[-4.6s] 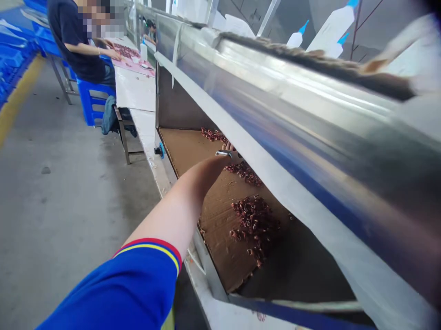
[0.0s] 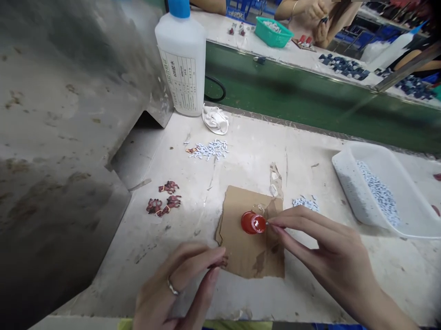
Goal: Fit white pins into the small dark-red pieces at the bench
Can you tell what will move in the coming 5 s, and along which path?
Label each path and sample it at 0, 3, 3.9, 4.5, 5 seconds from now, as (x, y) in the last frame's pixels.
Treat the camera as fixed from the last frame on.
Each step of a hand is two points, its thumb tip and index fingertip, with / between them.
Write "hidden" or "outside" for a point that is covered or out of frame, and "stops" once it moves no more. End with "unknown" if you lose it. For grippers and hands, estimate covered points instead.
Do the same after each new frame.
small dark-red piece: (222, 260) (281, 147) stops
tiny white pin: hidden hidden (296, 237) (296, 238) (267, 227)
right hand: (276, 228)/(271, 232) (310, 226)/(300, 221) (309, 251)/(295, 249) (305, 244)/(300, 248) (275, 227)/(271, 232)

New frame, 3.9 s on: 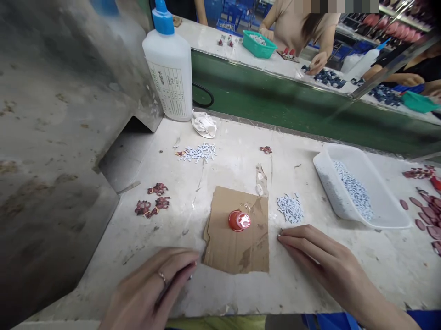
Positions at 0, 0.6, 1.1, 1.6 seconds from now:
tiny white pin: (280, 233) (279, 233) (250, 223) (250, 220)
right hand: (292, 246)/(279, 244) (286, 239)/(283, 242) (257, 223)/(253, 228) (260, 222)/(254, 226)

